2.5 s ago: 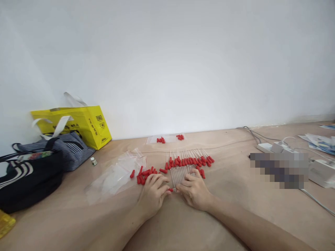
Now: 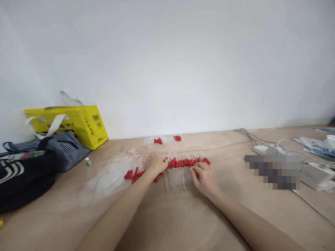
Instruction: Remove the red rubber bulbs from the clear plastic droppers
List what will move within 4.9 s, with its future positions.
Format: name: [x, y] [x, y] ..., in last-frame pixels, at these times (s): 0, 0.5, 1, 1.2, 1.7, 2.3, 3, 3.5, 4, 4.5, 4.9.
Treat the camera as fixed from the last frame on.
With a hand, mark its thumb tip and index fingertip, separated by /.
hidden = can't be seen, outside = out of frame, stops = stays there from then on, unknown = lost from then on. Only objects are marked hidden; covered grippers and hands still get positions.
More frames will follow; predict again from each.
red rubber bulb: [165, 161] [162, 191] [165, 194] [165, 195] [152, 188] [138, 164] hidden hidden hidden hidden hidden
clear dropper tube: [169, 154] [176, 186] [176, 192] [177, 193] [180, 186] [168, 182] hidden hidden hidden hidden hidden
red rubber bulb: hidden hidden [162, 168] [162, 168] [162, 168] [162, 168] [164, 167] [156, 172] [163, 192] [163, 196] [163, 197]
clear dropper tube: hidden hidden hidden hidden hidden hidden hidden [164, 163] [176, 188] [175, 193] [175, 194]
left hand: [167, 159]/[163, 164] [161, 193]/[160, 194] [165, 192]/[167, 195] [164, 193]/[165, 197] [155, 188]/[157, 191] [139, 166]/[139, 164] [165, 165]/[161, 167] [157, 172]/[155, 174] [165, 191]/[166, 189] [162, 194]/[163, 198] [161, 194]/[162, 199]
right hand: [192, 169]/[190, 172] [173, 190]/[169, 184] [175, 191]/[172, 195] [176, 192]/[174, 196] [181, 187]/[178, 189] [173, 182]/[168, 182] [170, 182]/[169, 182] [187, 180]/[183, 173] [174, 190]/[170, 189] [176, 193]/[174, 195] [176, 194]/[175, 197]

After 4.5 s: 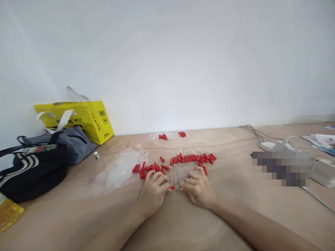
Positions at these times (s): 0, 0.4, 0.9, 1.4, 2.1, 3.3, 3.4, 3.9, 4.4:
red rubber bulb: [172, 188] [172, 189] [172, 190] [163, 180] [150, 155] hidden hidden hidden hidden
clear dropper tube: [183, 186] [183, 187] [183, 187] [190, 173] [175, 176] hidden hidden hidden hidden
red rubber bulb: [172, 162] [172, 162] [172, 162] [172, 162] [172, 162] [162, 161] [164, 170] [178, 178] [182, 174]
clear dropper tube: hidden hidden hidden hidden hidden [170, 155] [175, 164] [191, 173] [196, 173]
left hand: [170, 186]/[170, 190] [168, 187]/[170, 191] [168, 188]/[170, 192] [162, 181]/[166, 181] [150, 157]/[149, 156] [162, 162]/[162, 164] [163, 171]/[163, 173] [182, 197]/[175, 179] [183, 188]/[176, 170]
right hand: [184, 186]/[182, 188] [184, 187]/[183, 189] [184, 188]/[183, 191] [195, 175]/[189, 174] [177, 173]/[177, 176] [194, 173]/[191, 170] [191, 175]/[187, 167] [189, 176]/[187, 176] [193, 174]/[189, 174]

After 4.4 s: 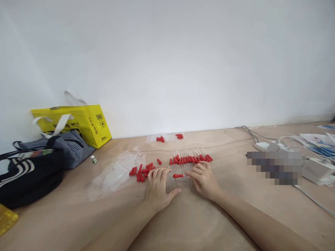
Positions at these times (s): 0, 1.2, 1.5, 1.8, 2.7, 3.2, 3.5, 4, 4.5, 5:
red rubber bulb: [178, 176] [169, 194] [159, 183] [142, 165] hidden hidden hidden hidden hidden hidden
clear dropper tube: [192, 175] [180, 193] [188, 175] [189, 172] [183, 176] hidden hidden hidden hidden hidden
red rubber bulb: hidden [170, 162] [170, 162] [170, 162] [170, 162] [173, 158] [165, 164] [171, 189] [171, 191] [150, 177]
clear dropper tube: hidden hidden hidden hidden [171, 154] [174, 151] [169, 155] [183, 186] [183, 189] [188, 167]
left hand: [180, 190]/[172, 172] [165, 192]/[166, 198] [155, 184]/[161, 180] [141, 167]/[142, 160] [158, 160]/[158, 162] [176, 158]/[173, 163] [164, 167]/[162, 171] [170, 190]/[170, 189] [169, 189]/[170, 195] [149, 178]/[153, 175]
right hand: [189, 175]/[185, 176] [181, 192]/[181, 196] [190, 178]/[183, 176] [192, 171]/[184, 168] [184, 175]/[181, 176] [198, 171]/[193, 172] [192, 174]/[189, 173] [178, 187]/[174, 188] [179, 189]/[180, 194] [194, 175]/[187, 171]

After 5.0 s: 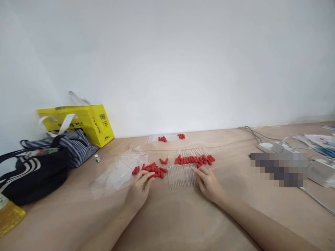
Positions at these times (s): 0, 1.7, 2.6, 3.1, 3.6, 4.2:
clear dropper tube: [191, 167] [184, 172] [183, 174] [183, 174] [183, 174] hidden
red rubber bulb: [166, 161] [166, 161] [166, 161] [166, 161] [164, 156] [171, 184]
clear dropper tube: [170, 153] [170, 153] [170, 153] [170, 153] [168, 147] [183, 180]
left hand: [152, 177]/[156, 175] [166, 162]/[163, 160] [162, 181]/[164, 181] [166, 163]/[163, 166] [166, 157]/[165, 162] [169, 183]/[170, 186]
right hand: [197, 175]/[190, 171] [193, 173]/[191, 175] [206, 161]/[203, 161] [202, 163]/[202, 166] [200, 163]/[198, 165] [182, 181]/[177, 180]

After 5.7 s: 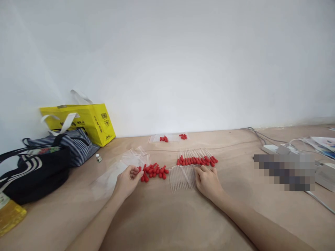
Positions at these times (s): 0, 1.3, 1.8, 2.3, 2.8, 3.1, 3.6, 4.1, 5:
red rubber bulb: [178, 162] [181, 157] [166, 176] [172, 190] [172, 192] [173, 193] [153, 175] [138, 165] [142, 166]
clear dropper tube: hidden [181, 151] [178, 169] [184, 185] [184, 191] [184, 191] [199, 161] [199, 175] hidden
left hand: [144, 172]/[139, 173] [184, 156]/[179, 159] [166, 178]/[164, 179] [172, 190]/[174, 186] [171, 191]/[172, 194] [172, 192]/[173, 195] [152, 177]/[156, 172] [139, 168]/[134, 166] [148, 162]/[148, 163]
right hand: [199, 174]/[194, 171] [211, 166]/[206, 168] [199, 171]/[196, 165] [182, 187]/[177, 188] [182, 191]/[181, 194] [183, 191]/[181, 195] [206, 167]/[199, 162] [203, 173]/[196, 170] [208, 168]/[202, 168]

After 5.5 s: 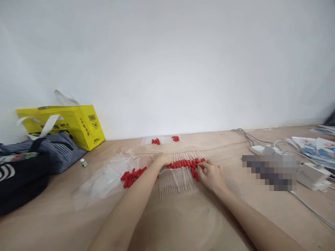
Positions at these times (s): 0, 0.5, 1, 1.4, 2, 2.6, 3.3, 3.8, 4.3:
red rubber bulb: [169, 165] [165, 176] [157, 197] [158, 202] [150, 196] [127, 180] [128, 184] hidden hidden
clear dropper tube: [169, 157] [170, 170] [172, 191] [173, 197] [181, 183] [177, 180] [176, 181] hidden hidden
clear dropper with red bulb: hidden hidden [170, 162] [170, 162] [170, 162] [170, 162] [170, 162] [170, 160] [164, 154]
right hand: [200, 167]/[197, 167] [196, 169]/[192, 167] [169, 194]/[165, 190] [172, 197]/[169, 199] [186, 186]/[179, 184] [183, 177]/[177, 176] [181, 178]/[178, 179] [199, 167]/[195, 168] [196, 168]/[192, 169]

